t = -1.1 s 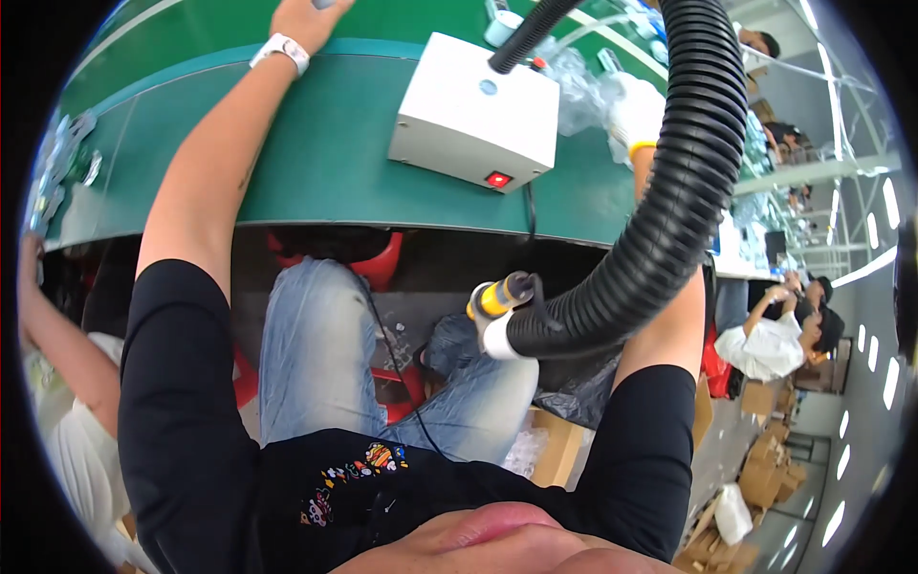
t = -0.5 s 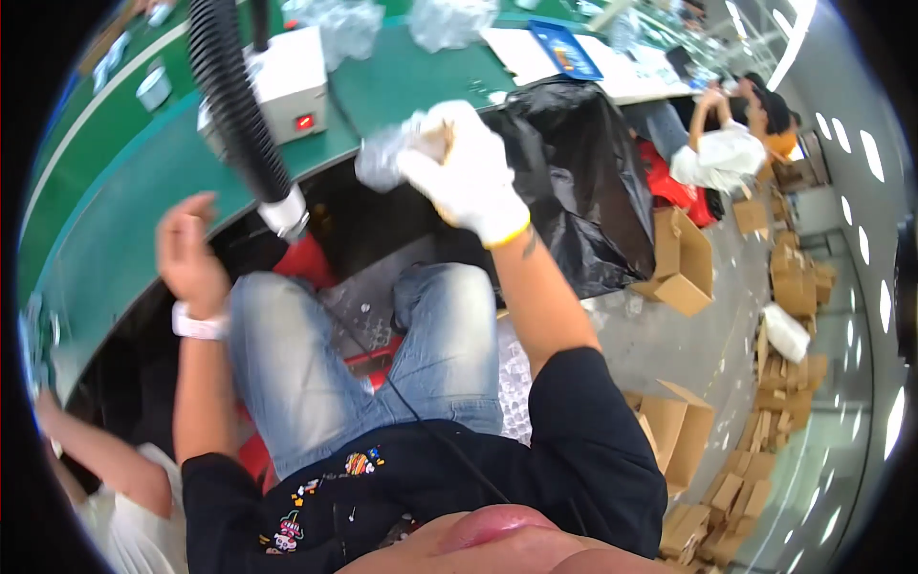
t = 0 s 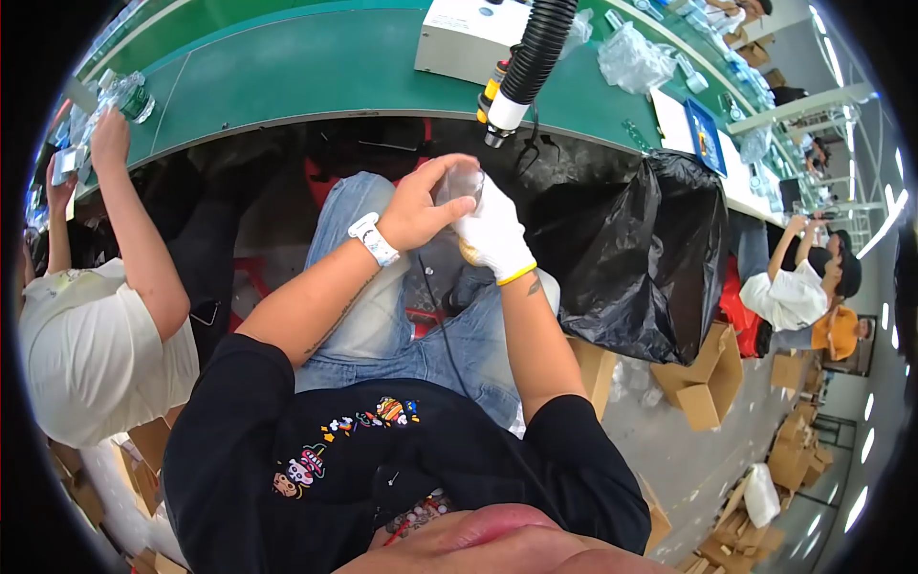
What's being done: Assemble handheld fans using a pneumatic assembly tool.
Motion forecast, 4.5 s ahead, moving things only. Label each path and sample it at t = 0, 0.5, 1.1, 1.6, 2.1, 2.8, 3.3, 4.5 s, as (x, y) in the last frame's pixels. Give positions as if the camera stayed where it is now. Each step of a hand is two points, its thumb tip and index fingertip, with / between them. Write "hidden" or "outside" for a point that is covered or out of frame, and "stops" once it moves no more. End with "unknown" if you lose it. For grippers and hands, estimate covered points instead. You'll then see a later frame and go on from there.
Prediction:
light blue handheld fan: hidden hidden hidden hidden (335, 87) (449, 145) (429, 168) (428, 215)
clear plastic handle cover: (462, 187) (463, 185) (480, 181) (441, 183) (524, 156) (460, 217) (461, 230) (465, 226)
small clear plastic bag: (459, 187) (537, 162) (537, 162) (537, 162) hidden hidden hidden hidden
left hand: (465, 190)/(467, 150) (460, 168)/(466, 146) (420, 148)/(419, 127) outside (344, 54)/(338, 39) (460, 149)/(426, 115) (406, 152)/(399, 135) (403, 200)/(409, 174)
right hand: (445, 209)/(458, 169) (529, 228)/(567, 209) (458, 210)/(461, 183) (432, 212)/(443, 175) (514, 181)/(497, 148) (452, 235)/(487, 198) (494, 207)/(444, 194) (466, 254)/(504, 174)

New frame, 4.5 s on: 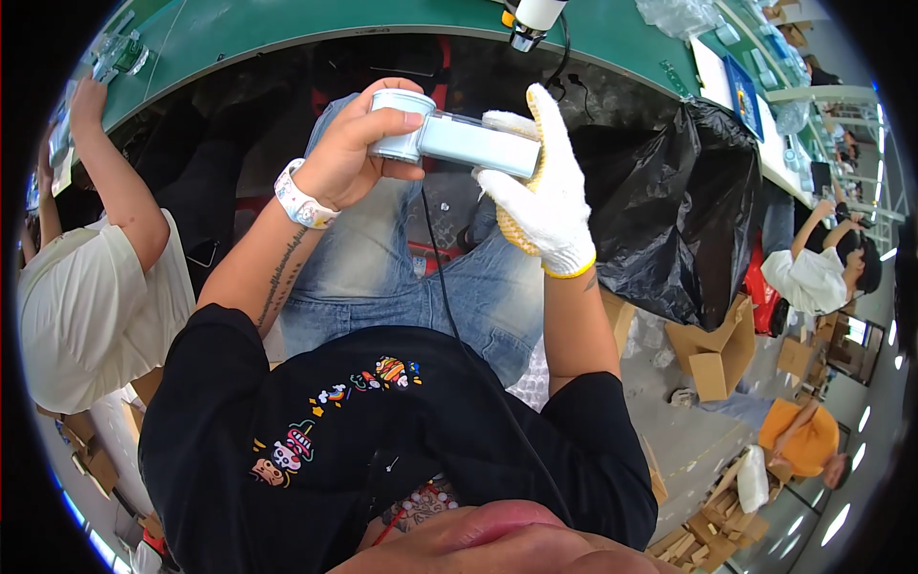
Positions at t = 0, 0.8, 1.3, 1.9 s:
light blue handheld fan: (442, 135) (456, 234) (450, 237) outside
clear plastic handle cover: (485, 148) (494, 232) (481, 241) hidden
left hand: (413, 115)/(421, 91) (452, 255)/(472, 212) (445, 253)/(457, 206) outside
right hand: (485, 179)/(530, 93) (476, 253)/(466, 219) (459, 254)/(460, 231) (573, 46)/(579, 34)

